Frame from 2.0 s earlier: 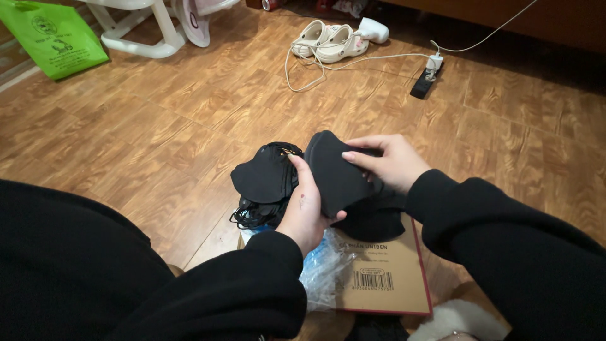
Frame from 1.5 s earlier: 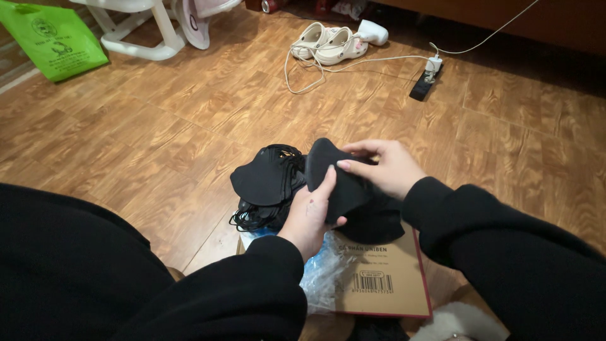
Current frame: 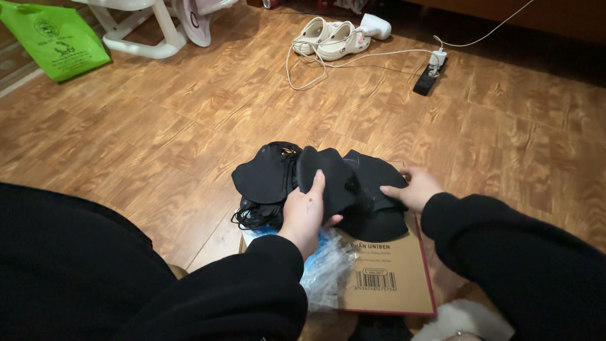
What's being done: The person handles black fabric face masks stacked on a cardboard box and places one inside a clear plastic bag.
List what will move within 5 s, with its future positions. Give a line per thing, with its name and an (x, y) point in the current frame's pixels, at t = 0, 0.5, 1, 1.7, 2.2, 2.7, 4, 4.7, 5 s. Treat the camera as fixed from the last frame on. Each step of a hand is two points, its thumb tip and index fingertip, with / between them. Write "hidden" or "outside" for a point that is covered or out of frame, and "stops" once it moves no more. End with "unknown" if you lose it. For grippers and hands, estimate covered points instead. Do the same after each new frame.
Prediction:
stack of black face masks: (328, 180) (328, 181) (322, 174) (324, 170) (337, 176) (343, 178) (340, 172) (320, 180) (325, 184)
black face mask: (376, 178) (376, 179) (358, 150) (357, 171) (349, 171) (347, 176) hidden hidden hidden
left hand: (321, 168)/(321, 184) (324, 174)/(325, 190) (320, 163)/(319, 179) (345, 159)/(347, 173) (304, 144)/(337, 165) (312, 146)/(339, 167) (346, 163)/(344, 184) (313, 160)/(314, 182) (318, 167)/(316, 188)
right hand: (380, 193)/(399, 175) (382, 198)/(401, 182) (355, 148)/(367, 145) (354, 164)/(361, 146) (356, 151)/(353, 140) (351, 156)/(346, 139) (340, 157)/(331, 132) (379, 199)/(392, 179) (384, 204)/(405, 182)

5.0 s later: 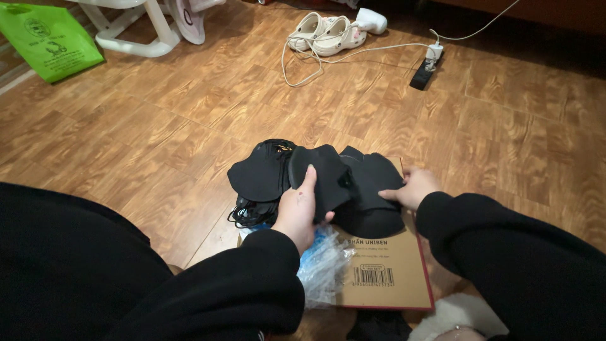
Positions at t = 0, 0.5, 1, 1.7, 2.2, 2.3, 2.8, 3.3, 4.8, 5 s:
stack of black face masks: (320, 178) (319, 178) (320, 178) (306, 163) (329, 178) (330, 179) (343, 172) (344, 175) (331, 164) (338, 170)
black face mask: (373, 180) (370, 179) (371, 184) (332, 173) (353, 151) (362, 133) (346, 170) (347, 173) hidden hidden
left hand: (313, 161)/(312, 183) (314, 162)/(312, 183) (316, 164)/(315, 184) (316, 153)/(319, 169) (332, 150)/(339, 167) (325, 148)/(335, 166) (298, 140)/(340, 157) (351, 162)/(346, 172) (316, 147)/(323, 166) (333, 148)/(336, 169)
right hand: (380, 198)/(401, 176) (379, 199)/(396, 183) (379, 189)/(382, 194) (327, 166)/(334, 171) (353, 134)/(364, 124) (364, 113)/(376, 104) (345, 146)/(342, 132) (346, 153)/(344, 135) (364, 171)/(367, 153) (352, 162)/(353, 151)

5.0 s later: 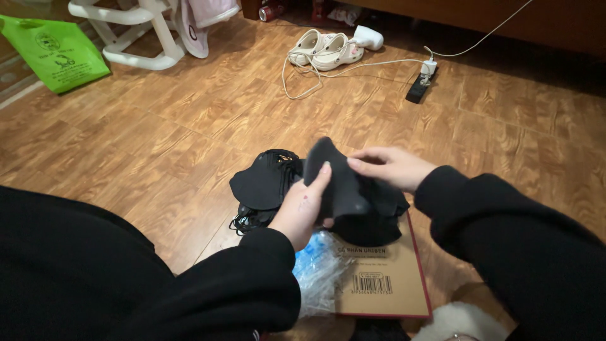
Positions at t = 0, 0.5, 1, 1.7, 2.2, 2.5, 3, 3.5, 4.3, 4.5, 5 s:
stack of black face masks: (336, 180) (366, 170) (360, 169) (359, 172) (369, 161) (375, 162) (362, 203) (363, 207) (376, 194) (377, 192) (378, 174)
clear plastic bag with blue print: (320, 270) (320, 270) (321, 260) (323, 267) (337, 214) (317, 206) (315, 212) (329, 222) (336, 202) (343, 200) (340, 159)
clear plastic bag with blue print: hidden hidden hidden hidden hidden hidden hidden hidden (311, 197) (313, 212) (318, 250)
left hand: (330, 159)/(334, 179) (317, 225)/(294, 240) (311, 260)/(296, 261) (321, 251)/(306, 252) (323, 221)/(307, 225) (311, 182)/(292, 193) (302, 166)/(305, 190) (299, 159)/(297, 195) (306, 205)/(290, 213) (304, 227)/(289, 233) (299, 219)/(271, 217)
right hand: (349, 172)/(350, 162) (371, 154)/(373, 155) (366, 156)/(368, 158) (366, 159)/(367, 163) (382, 143)/(381, 147) (389, 137)/(380, 141) (363, 185)/(361, 182) (367, 196)/(371, 200) (382, 180)/(386, 180) (386, 178)/(390, 177) (388, 156)/(394, 155)

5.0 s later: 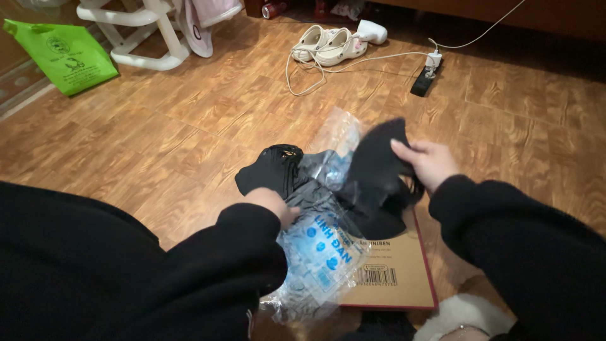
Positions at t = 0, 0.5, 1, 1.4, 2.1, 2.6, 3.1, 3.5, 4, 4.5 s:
stack of black face masks: (379, 166) (331, 165) (328, 173) (353, 148) (349, 168) (347, 173) (359, 172) (362, 156) (353, 151) (345, 151)
clear plastic bag with blue print: (339, 150) (328, 154) (298, 162) (309, 153) (332, 134) (336, 133) (341, 131) (336, 132) (329, 139) (349, 150)
clear plastic bag with blue print: (320, 242) (319, 226) stops
left hand: (301, 212)/(273, 210) (280, 108)/(301, 155) (271, 155)/(270, 157) (302, 124)/(309, 120) (324, 147)/(329, 149) (322, 144)/(329, 147) (330, 145)/(338, 138) (351, 156)/(358, 138) (348, 152)/(353, 133) (387, 173)/(396, 154)
right hand: (388, 147)/(395, 147) (338, 163)/(338, 154) (330, 172)/(334, 165) (361, 139)/(362, 133) (353, 163)/(343, 141) (349, 168)/(340, 144) (362, 155)/(356, 154) (365, 137)/(364, 139) (347, 139)/(351, 143) (364, 151)/(364, 152)

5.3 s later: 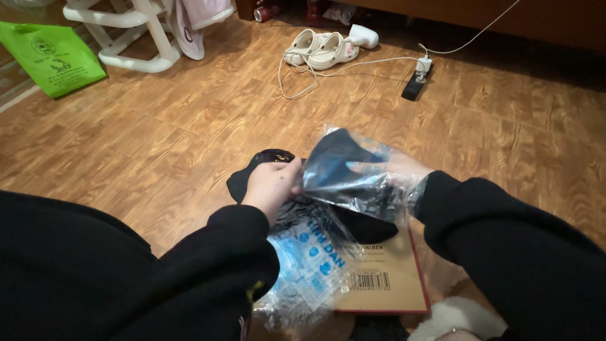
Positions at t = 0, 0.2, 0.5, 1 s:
stack of black face masks: (343, 169) (340, 169) (341, 170) (316, 129)
clear plastic bag with blue print: (358, 175) (357, 175) (355, 173) (335, 120)
left hand: (306, 159)/(307, 170) (311, 159)/(310, 177) (324, 160)/(321, 174) (289, 139)/(299, 141)
right hand: (338, 166)/(347, 152) (338, 174)/(340, 156) (353, 168)/(353, 164) (401, 115)/(357, 144)

